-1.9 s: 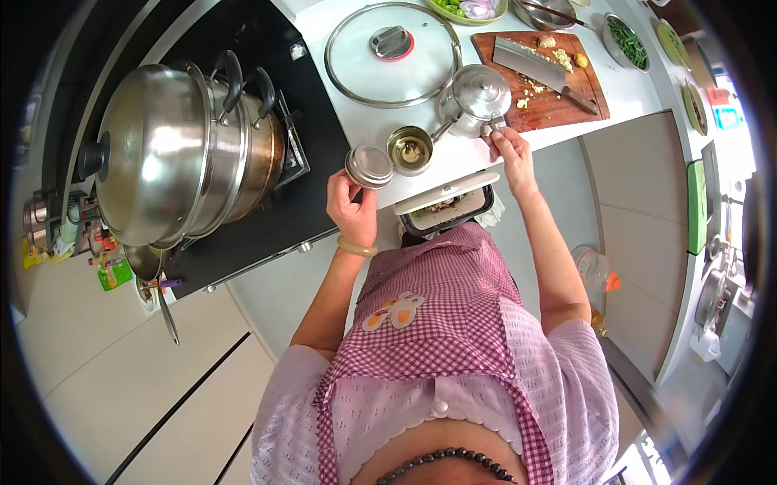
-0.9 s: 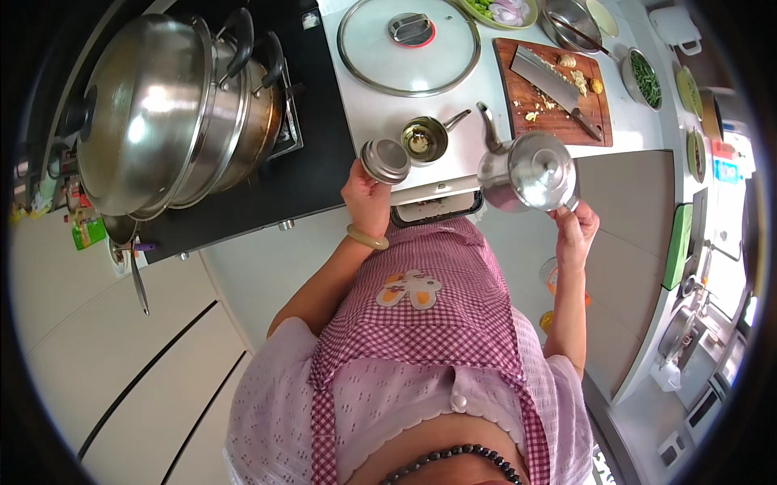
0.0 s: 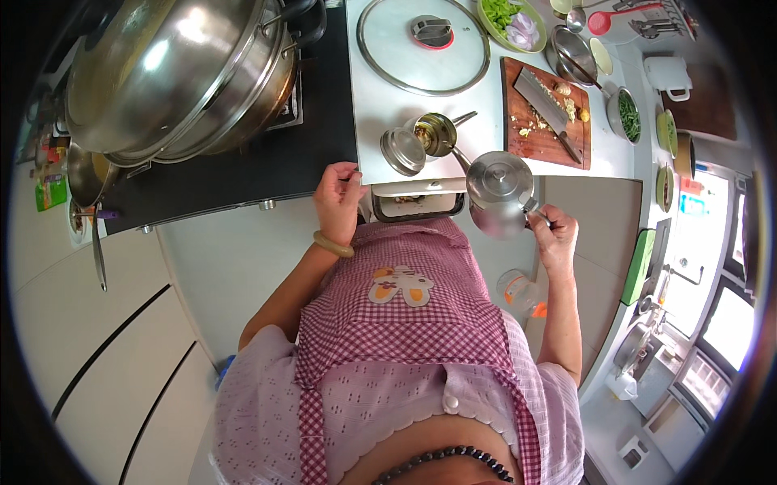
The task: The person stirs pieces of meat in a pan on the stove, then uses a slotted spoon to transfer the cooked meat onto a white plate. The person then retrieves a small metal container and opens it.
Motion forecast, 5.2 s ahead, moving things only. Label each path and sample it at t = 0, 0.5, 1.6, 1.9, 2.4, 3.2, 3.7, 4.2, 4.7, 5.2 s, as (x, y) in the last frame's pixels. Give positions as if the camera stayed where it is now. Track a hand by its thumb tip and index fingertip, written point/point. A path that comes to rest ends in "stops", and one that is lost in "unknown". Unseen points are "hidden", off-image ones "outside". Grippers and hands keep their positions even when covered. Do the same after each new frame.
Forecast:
large steel oil pot: (500, 192) (505, 188) (510, 179) (510, 177) (506, 174) (504, 166) (506, 171) (499, 170) (498, 170) (482, 161)
small steel oil pot with hinged lid: (431, 136) (431, 136) (431, 136) (431, 136) (431, 136) (431, 136) (434, 139) (431, 136) (432, 136) (411, 129)
left hand: (358, 174)/(356, 169) (350, 179)/(347, 171) (349, 183)/(347, 176) (352, 184)/(351, 177) (355, 185)/(353, 180) (371, 181)/(367, 167) (405, 170)/(399, 157) (407, 172)/(408, 153) (406, 172)/(412, 172) (387, 161)/(389, 163)
right hand: (532, 216)/(535, 225) (541, 208)/(552, 225) (547, 194)/(558, 206) (548, 192)/(561, 204) (545, 187)/(559, 198) (539, 173)/(558, 186) (544, 176)/(561, 184) (537, 183)/(546, 188) (536, 181)/(548, 190) (521, 179)/(525, 192)

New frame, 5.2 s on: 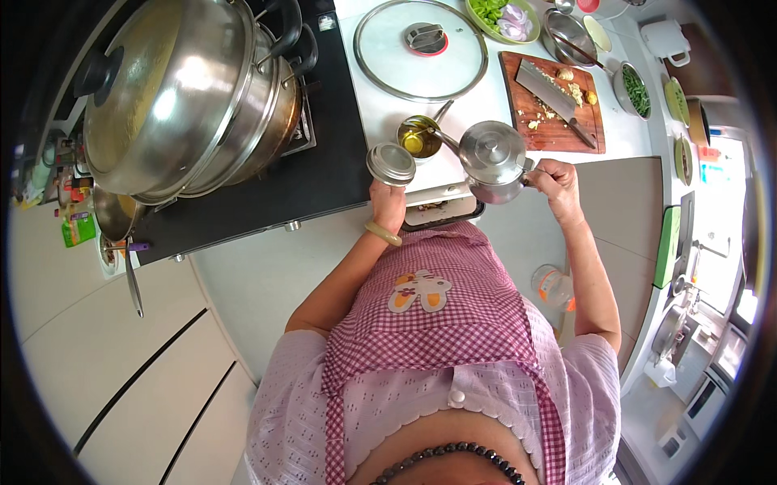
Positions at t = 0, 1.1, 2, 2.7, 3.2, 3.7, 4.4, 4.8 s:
large steel oil pot: (493, 160) (479, 128) (477, 121) (481, 119) (467, 115) (457, 114) (474, 131) (467, 121)
small steel oil pot with hinged lid: (418, 138) (389, 127) stops
left hand: (401, 172)/(403, 174) (383, 168)/(380, 162) (380, 172)/(381, 164) (357, 229)/(363, 227) (337, 254)/(341, 253) (340, 273)/(344, 272) (324, 285)/(328, 284) (321, 301)/(324, 299)
right hand: (532, 174)/(538, 186) (509, 133)/(512, 115) (552, 157)/(554, 143) (498, 201)/(499, 192) (511, 144)/(512, 129) (494, 137)/(492, 129) (509, 133)/(513, 131) (505, 122)/(512, 120)

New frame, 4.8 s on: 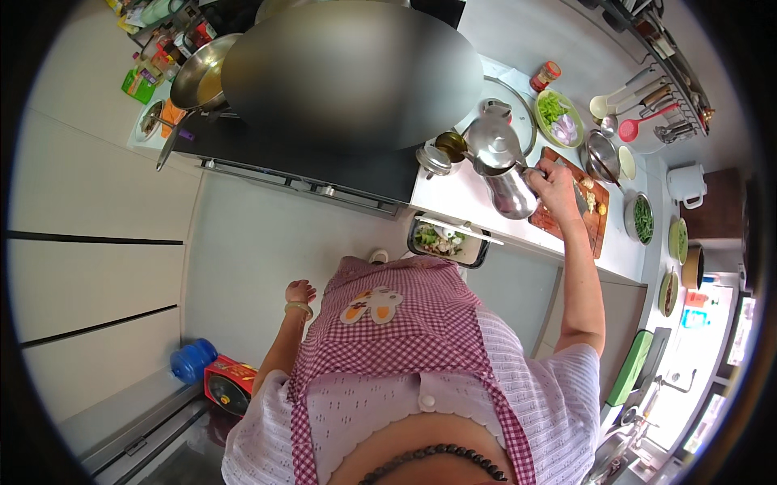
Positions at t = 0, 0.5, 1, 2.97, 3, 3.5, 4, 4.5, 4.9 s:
left hand: (303, 278)/(306, 279) (325, 217)/(329, 216) (318, 245)/(321, 244) (314, 246)/(323, 252) (313, 246)/(322, 252) (315, 260)/(318, 261) (316, 250)/(323, 257) (321, 250)/(325, 251) (308, 277)/(312, 277)
right hand: (530, 173)/(535, 178) (525, 161)/(532, 168) (524, 152)/(535, 156) (532, 196)/(529, 203) (531, 198)/(529, 204) (537, 199)/(535, 197) (525, 165)/(527, 162) (548, 195)/(552, 192) (551, 227)/(547, 219)

